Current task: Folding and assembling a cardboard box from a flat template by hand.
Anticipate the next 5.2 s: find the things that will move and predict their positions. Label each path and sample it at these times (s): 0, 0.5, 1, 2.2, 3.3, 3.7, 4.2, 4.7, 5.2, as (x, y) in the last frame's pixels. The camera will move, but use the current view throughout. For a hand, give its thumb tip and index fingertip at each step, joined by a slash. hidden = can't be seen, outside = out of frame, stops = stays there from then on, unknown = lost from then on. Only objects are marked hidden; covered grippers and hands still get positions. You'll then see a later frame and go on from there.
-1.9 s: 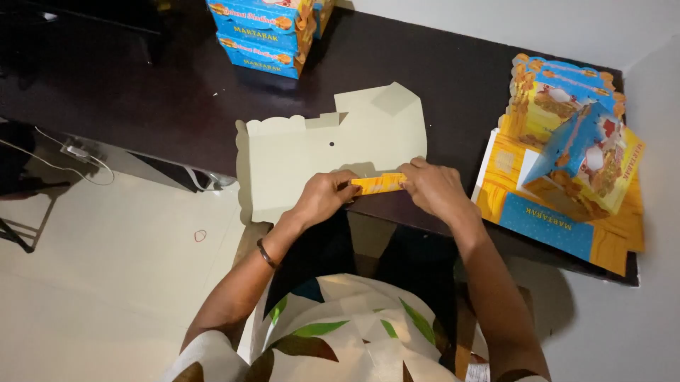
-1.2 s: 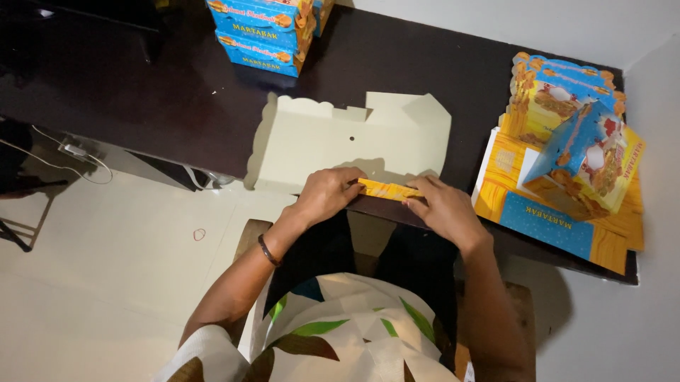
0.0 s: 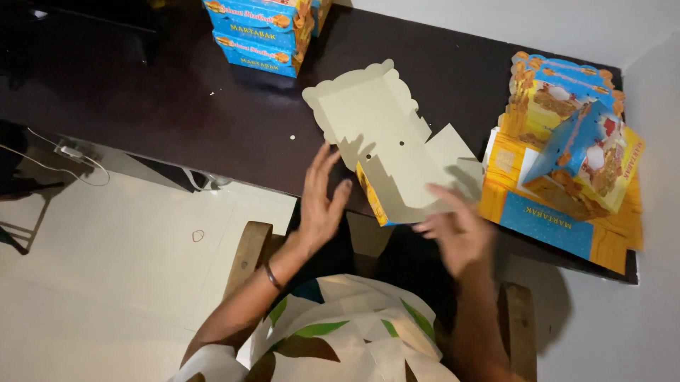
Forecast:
cardboard martabak box template with scalloped lid: (387, 149) (387, 148) (370, 128) (362, 115) (380, 116) stops
left hand: (345, 183)/(340, 153) (384, 223)/(392, 209) (329, 191)/(344, 178) (372, 182)/(366, 182) (364, 172)/(361, 169) (364, 172)/(359, 170) (364, 173)/(360, 170) (364, 173)/(359, 170) (364, 174)/(366, 168)
right hand: (435, 215)/(436, 185) (485, 196)/(490, 185) (409, 214)/(417, 192) (401, 184)/(393, 177) (380, 187)/(375, 190) (379, 184)/(372, 181) (379, 184)/(371, 183) (383, 182)/(377, 183) (379, 180)/(370, 174)

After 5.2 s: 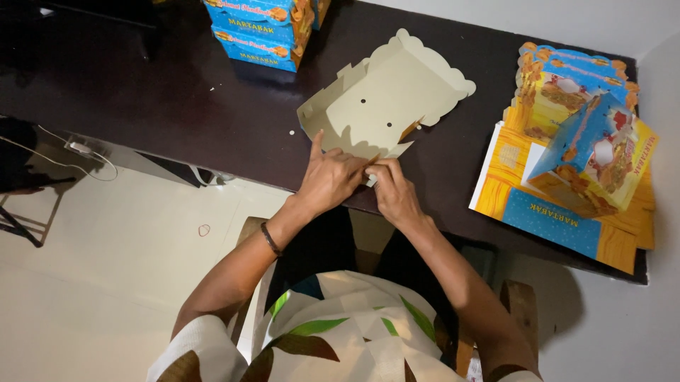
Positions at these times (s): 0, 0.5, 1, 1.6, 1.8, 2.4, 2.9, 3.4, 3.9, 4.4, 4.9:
cardboard martabak box template with scalloped lid: (378, 110) (382, 112) (385, 113) (386, 114) stops
left hand: (363, 170)/(365, 165) (361, 174)/(369, 167) (362, 176)/(371, 168) (366, 178)/(366, 176) (368, 180)/(366, 177) (366, 177)/(368, 174) (363, 179)/(372, 173) stops

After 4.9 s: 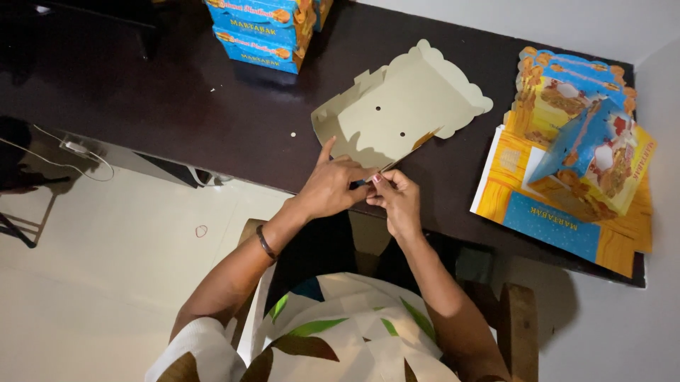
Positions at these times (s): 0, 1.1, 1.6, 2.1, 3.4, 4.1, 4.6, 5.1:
left hand: (366, 186)/(376, 171) (374, 175)/(371, 172) (374, 175)/(372, 166) (355, 162)/(353, 161) (370, 159)/(369, 155) (369, 159)/(370, 159) stops
right hand: (376, 176)/(374, 179) (435, 175)/(426, 179) (437, 176)/(430, 176) (437, 178)/(431, 175) (419, 156)/(419, 143) (403, 148)/(408, 151) (399, 156)/(399, 150) (389, 149)/(390, 149)

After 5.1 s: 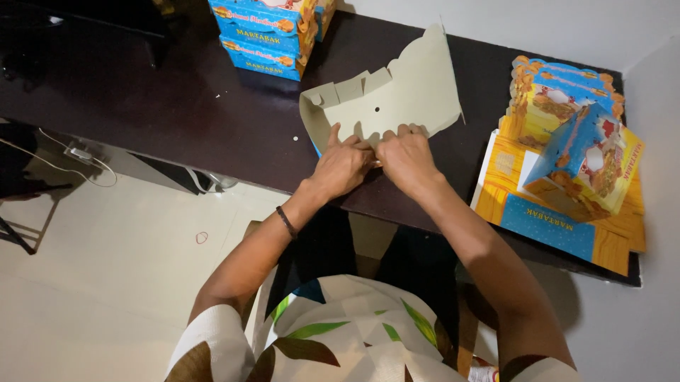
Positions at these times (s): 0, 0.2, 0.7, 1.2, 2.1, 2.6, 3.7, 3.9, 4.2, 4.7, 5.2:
cardboard martabak box template with scalloped lid: (385, 114) (383, 112) (383, 114) (375, 114) (365, 114) stops
right hand: (389, 152)/(389, 152) (372, 145)/(373, 146) (424, 151)/(438, 135) (391, 152)/(397, 152) (387, 164)/(385, 174) (384, 166)/(381, 172) (379, 171)/(381, 174) (377, 171)/(380, 173) (374, 170)/(379, 173) (378, 171)/(385, 162) (381, 169)/(385, 161)

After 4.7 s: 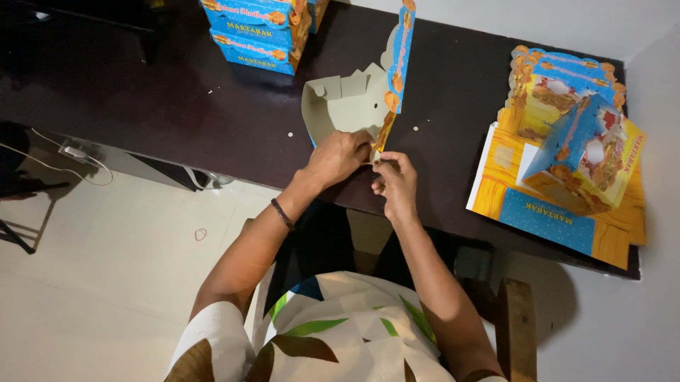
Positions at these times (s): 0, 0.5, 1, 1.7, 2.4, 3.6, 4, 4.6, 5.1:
left hand: (368, 148)/(367, 147) (367, 148)/(366, 147) (368, 151)/(366, 149) (375, 151)/(374, 149) (373, 151)/(373, 151) (377, 154)/(369, 159) (377, 153)/(370, 157) (376, 159)/(370, 162) (374, 162)/(371, 163)

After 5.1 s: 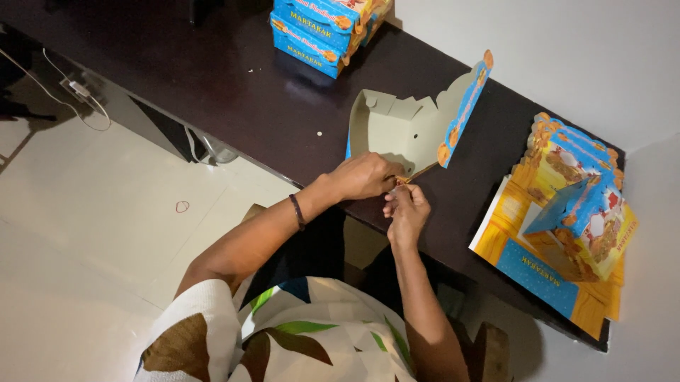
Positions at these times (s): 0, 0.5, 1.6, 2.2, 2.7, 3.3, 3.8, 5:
right hand: (396, 187)/(396, 189) (399, 191)/(398, 192) (400, 192)/(402, 192) (399, 200)/(401, 188) (404, 198)/(408, 192) (406, 195)/(408, 192) (408, 193)/(410, 193) (409, 200)/(411, 196)

